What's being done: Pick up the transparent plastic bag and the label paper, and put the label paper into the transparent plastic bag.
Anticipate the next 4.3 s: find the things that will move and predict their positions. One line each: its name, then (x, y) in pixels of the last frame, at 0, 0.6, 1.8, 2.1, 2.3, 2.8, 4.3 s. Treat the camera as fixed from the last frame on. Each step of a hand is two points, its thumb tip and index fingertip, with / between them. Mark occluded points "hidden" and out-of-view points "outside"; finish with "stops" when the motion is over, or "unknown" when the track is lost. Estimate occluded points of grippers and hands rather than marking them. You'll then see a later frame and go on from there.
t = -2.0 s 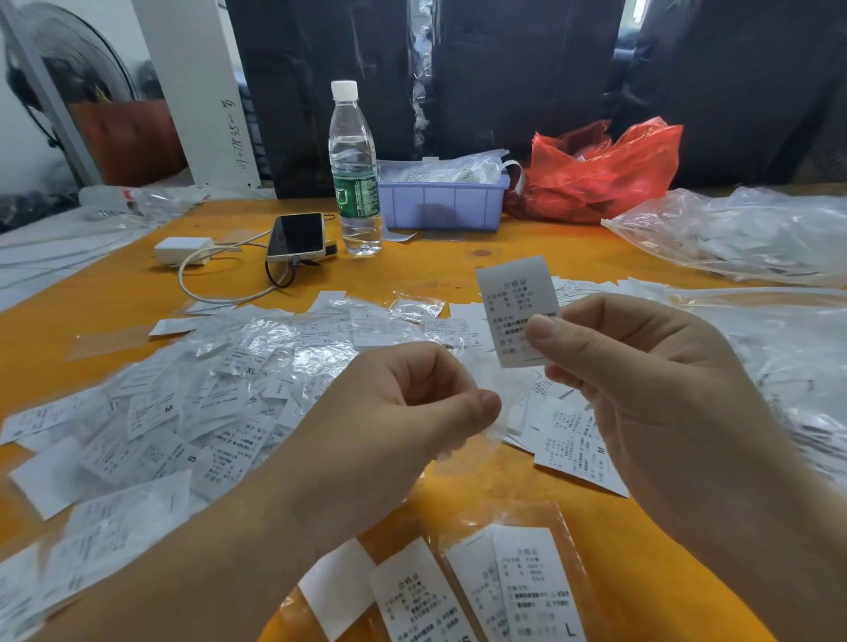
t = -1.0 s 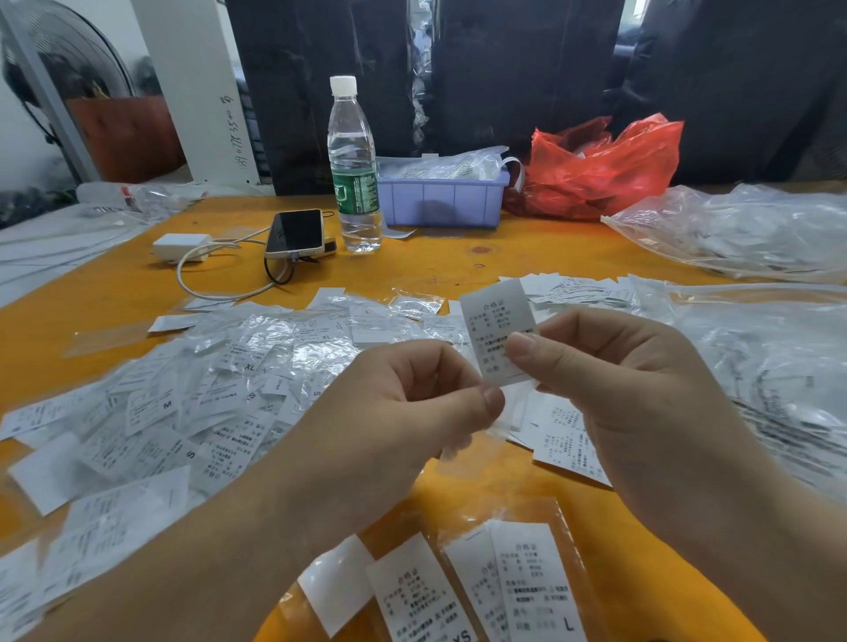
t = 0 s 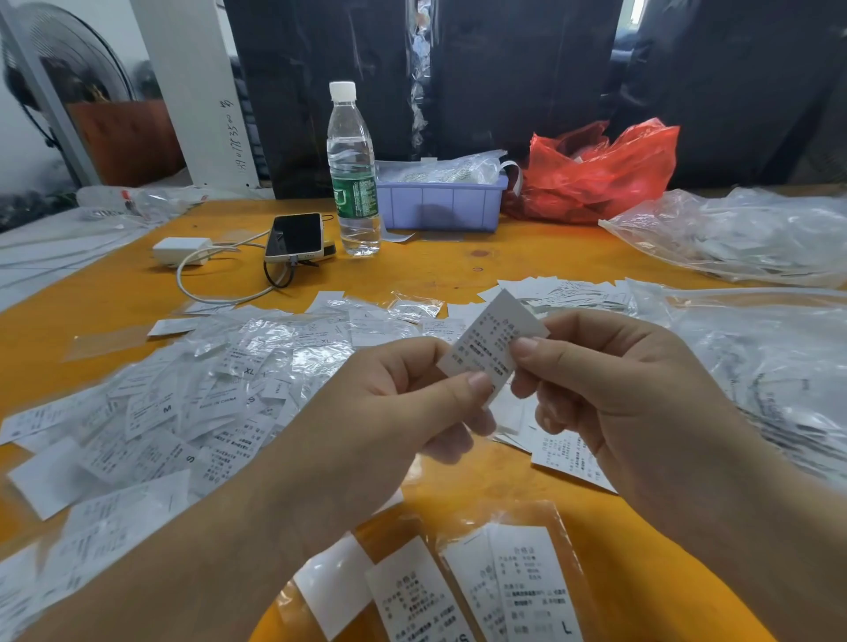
white XS label paper: (492, 344) (481, 368) (452, 409) (452, 409) (451, 409) (451, 414) (566, 567)
small transparent plastic bag: (461, 397) (462, 394) (452, 411) (452, 412) (451, 412) (451, 416) (568, 567)
left hand: (488, 385)/(506, 391) (484, 377)/(493, 393) (487, 376)/(499, 394) (489, 378)/(501, 397) (486, 375)/(499, 394) (481, 368)/(501, 396) (507, 486)/(499, 467)
right hand: (514, 356)/(505, 365) (530, 345)/(511, 340) (492, 387)/(471, 376) (498, 386)/(481, 384) (496, 388)/(478, 382) (475, 384)/(479, 375) (517, 521)/(527, 498)

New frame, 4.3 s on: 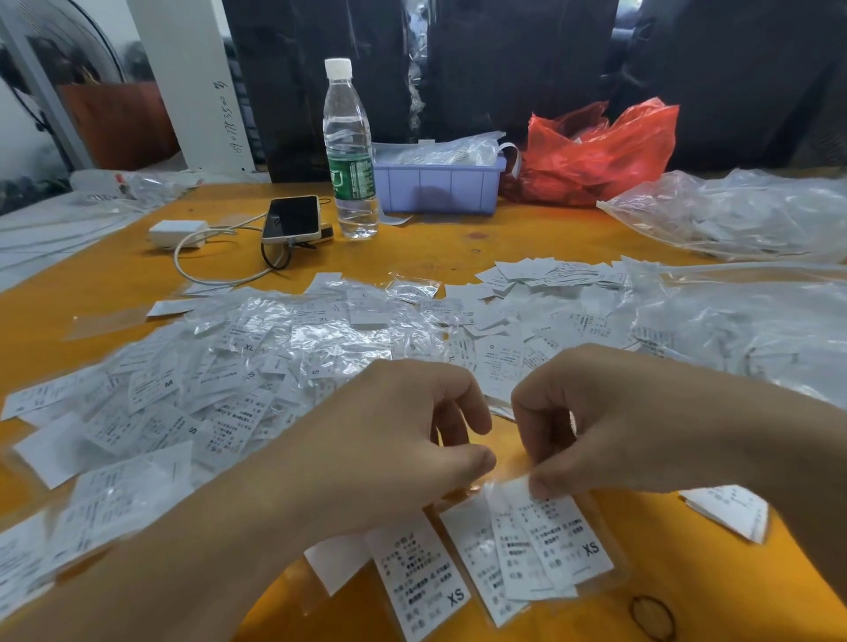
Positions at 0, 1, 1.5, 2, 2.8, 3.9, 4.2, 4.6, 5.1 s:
white M label paper: hidden (508, 345) (628, 389) (767, 405) (771, 399) (434, 370) (436, 372) (436, 373) (425, 363)
small transparent plastic bag: hidden hidden hidden hidden outside (469, 348) (472, 342) (474, 337) (488, 352)
left hand: (501, 453)/(494, 435) (496, 412)/(508, 419) (609, 401)/(590, 367) (781, 419)/(810, 426) (797, 373)/(810, 404) (446, 342)/(476, 329) (445, 290)/(486, 355) (469, 329)/(475, 345) (489, 341)/(475, 351)
right hand: (510, 487)/(521, 465) (561, 365)/(530, 339) (604, 332)/(608, 339) outside/(835, 388) outside/(822, 369) (486, 355)/(457, 317) (470, 352)/(468, 303) (488, 349)/(471, 329) (485, 360)/(455, 340)

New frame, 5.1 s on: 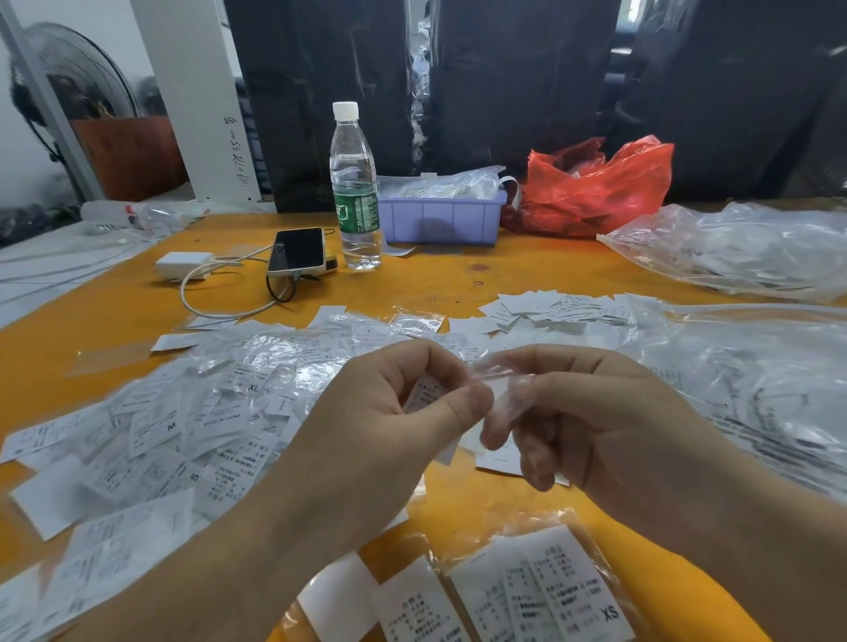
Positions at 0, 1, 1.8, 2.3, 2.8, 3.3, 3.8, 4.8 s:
white M label paper: (434, 413) (506, 377) (533, 328) (523, 354) (515, 369) (532, 347) (523, 356) (508, 388)
small transparent plastic bag: (498, 401) (490, 395) (478, 394) (475, 398) (475, 399) (476, 387) (474, 388) (469, 382)
left hand: (499, 392)/(484, 399) (492, 404)/(485, 406) (463, 387)/(462, 398) (466, 385)/(464, 398) (468, 381)/(475, 396) (457, 367)/(468, 396) (455, 368)/(469, 394) (453, 369)/(471, 377)
right hand: (494, 409)/(463, 387) (523, 358)/(540, 367) (542, 337)/(538, 330) (520, 373)/(548, 366) (520, 378)/(547, 380) (533, 359)/(556, 362) (519, 376)/(532, 368) (510, 403)/(494, 385)

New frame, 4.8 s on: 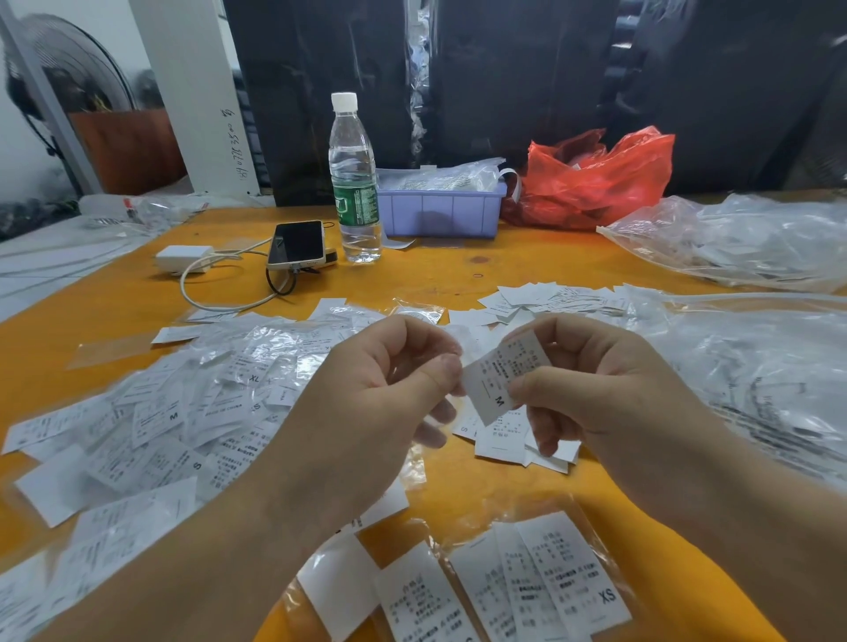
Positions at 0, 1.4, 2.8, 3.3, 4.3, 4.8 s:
white M label paper: (507, 376) (530, 333) (454, 379) (437, 380) (463, 436) (378, 430)
small transparent plastic bag: (468, 371) (473, 376) (451, 383) (438, 383) (463, 432) (381, 430)
left hand: (453, 357)/(470, 365) (465, 355)/(479, 371) (471, 360)/(479, 365) (462, 359)/(466, 359) (453, 378)/(457, 391) (371, 373)/(384, 379)
right hand: (509, 391)/(493, 373) (524, 336)/(540, 343) (483, 368)/(490, 377) (476, 394)/(466, 378) (496, 381)/(498, 366) (499, 423)/(489, 378)

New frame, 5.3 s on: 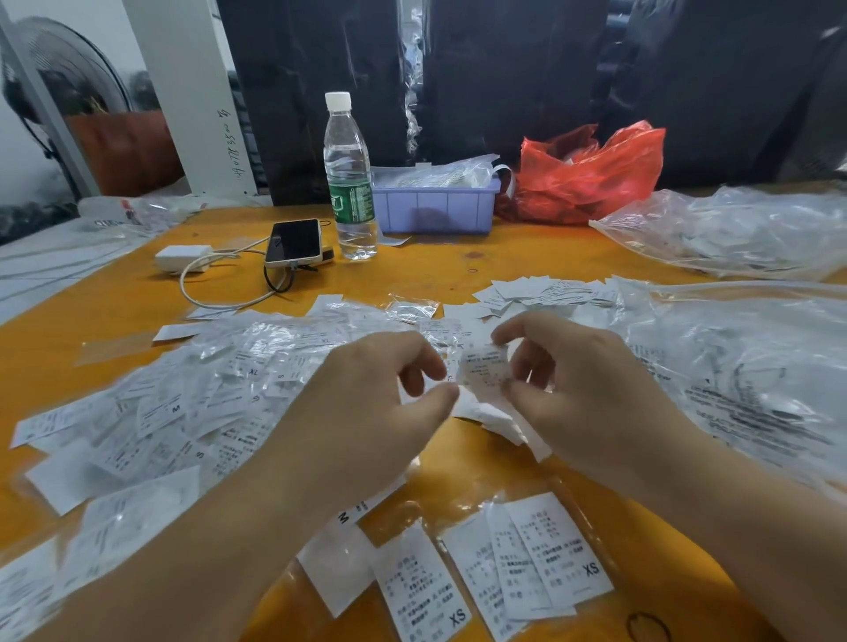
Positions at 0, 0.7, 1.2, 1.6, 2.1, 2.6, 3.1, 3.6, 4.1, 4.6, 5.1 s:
white S label paper: (484, 371) (447, 325) (463, 339) (710, 421) outside (798, 447) (466, 359) (440, 388) (464, 381) (495, 371) (539, 357)
small transparent plastic bag: hidden hidden hidden hidden hidden hidden (525, 363) (495, 379) (454, 368) (452, 353) (587, 372)
small transparent plastic bag: hidden hidden hidden hidden hidden hidden hidden hidden hidden (498, 358) (709, 367)
left hand: (459, 383)/(448, 382) (444, 354)/(434, 374) (441, 370)/(409, 389) (619, 383)/(656, 390) (819, 454)/(818, 484) (726, 402)/(718, 438) (441, 348)/(458, 351) (442, 345)/(475, 393) (458, 352)/(444, 381) (437, 348)/(432, 380) (596, 340)/(568, 353)
right hand: (507, 374)/(485, 342) (498, 365)/(491, 314) (560, 388)/(543, 369) (816, 373)/(760, 362) outside/(814, 440) (845, 380)/(790, 354) (527, 293)/(503, 295) (474, 338)/(472, 326) (468, 365)/(480, 315) (497, 345)/(492, 354) (674, 362)/(747, 419)

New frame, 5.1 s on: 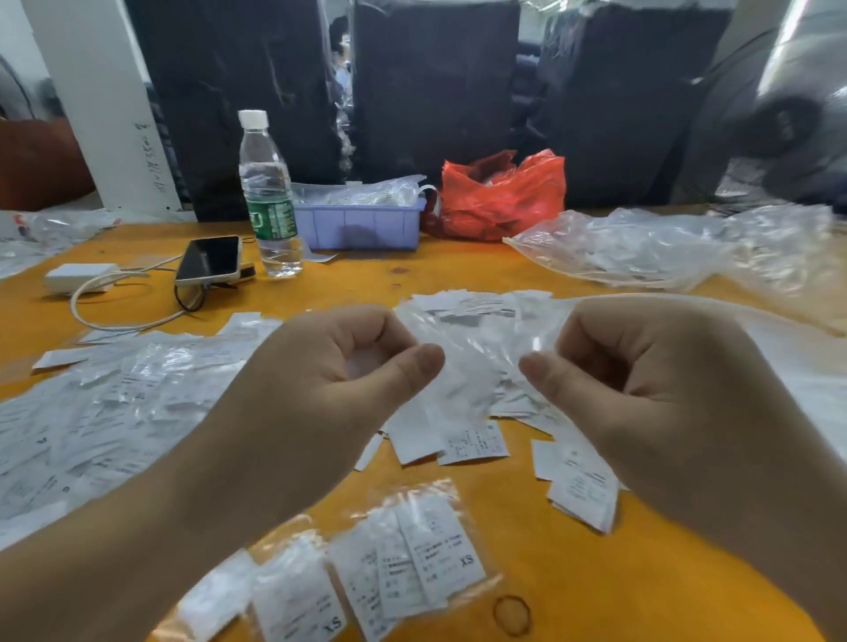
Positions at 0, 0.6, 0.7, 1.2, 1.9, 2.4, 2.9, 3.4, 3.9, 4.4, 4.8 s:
white S label paper: (365, 360) (447, 362) (460, 362) (523, 363) (283, 335) (326, 394) (328, 379) (329, 389) (329, 392) (322, 395) (303, 389)
small transparent plastic bag: (446, 375) (732, 424) (733, 426) (582, 386) (382, 354) (392, 369) (393, 374) (396, 387) (399, 377) (381, 406) (384, 400)
small transparent plastic bag: (545, 364) (758, 407) (750, 413) hidden hidden hidden hidden hidden hidden hidden hidden
left hand: (446, 344)/(435, 358) (717, 403)/(732, 437) (718, 404)/(731, 441) (612, 378)/(587, 383) (287, 334)/(329, 353) (338, 405)/(356, 360) (317, 396)/(344, 356) (307, 385)/(329, 371) (311, 388)/(338, 362) (329, 390)/(344, 375) (318, 379)/(332, 369)
right hand: (517, 361)/(576, 408) (786, 391)/(747, 381) (780, 404)/(731, 374) (553, 369)/(552, 376) (373, 360)/(380, 366) (394, 368)/(390, 380) (397, 373)/(390, 378) (375, 380)/(382, 387) (398, 366)/(392, 381) (377, 392)/(377, 403) (388, 387)/(378, 399)

